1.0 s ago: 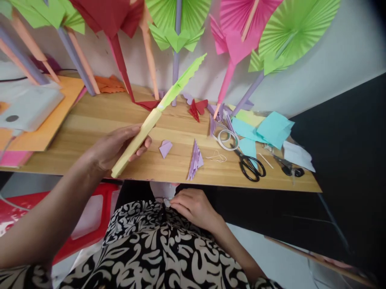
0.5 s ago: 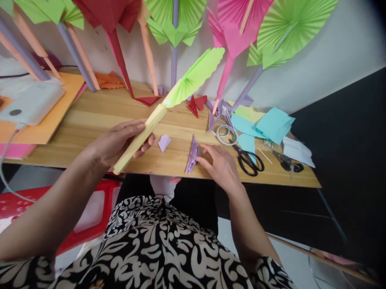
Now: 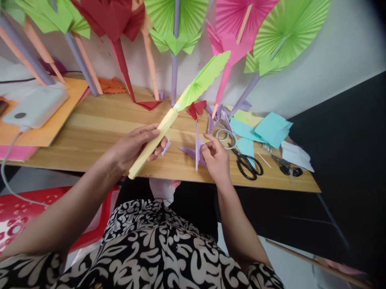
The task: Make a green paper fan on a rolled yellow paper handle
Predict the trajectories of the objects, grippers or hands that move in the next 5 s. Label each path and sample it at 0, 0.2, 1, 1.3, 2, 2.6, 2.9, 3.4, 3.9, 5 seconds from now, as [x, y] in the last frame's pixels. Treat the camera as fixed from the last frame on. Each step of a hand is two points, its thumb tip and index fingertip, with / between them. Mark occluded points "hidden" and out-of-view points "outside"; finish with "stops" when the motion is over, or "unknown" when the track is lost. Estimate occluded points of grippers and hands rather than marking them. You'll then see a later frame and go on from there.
green paper fan with yellow handle: [176, 109] [179, 101] [184, 98] [189, 103] [187, 99] [192, 109] [198, 116] [192, 119] [189, 119] [181, 117]
pleated purple paper piece: [197, 148] [197, 139] [200, 132] [199, 129] [195, 133] [213, 137] [230, 134] [231, 133] [227, 128] [209, 134]
left hand: [163, 132]/[165, 134] [181, 135]/[175, 129] [188, 133]/[181, 125] [197, 145]/[186, 127] [193, 140]/[184, 127] [187, 134]/[186, 139] [189, 141]/[187, 148] [183, 141]/[189, 141] [181, 139]/[186, 133] [189, 142]/[183, 131]
right hand: [203, 145]/[203, 135] [200, 139]/[203, 128] [199, 134]/[191, 135] [200, 135]/[196, 131] [220, 129]/[196, 134] [205, 143]/[206, 140] [221, 138]/[226, 131] [217, 137]/[224, 128] [214, 133]/[222, 124] [201, 141]/[204, 131]

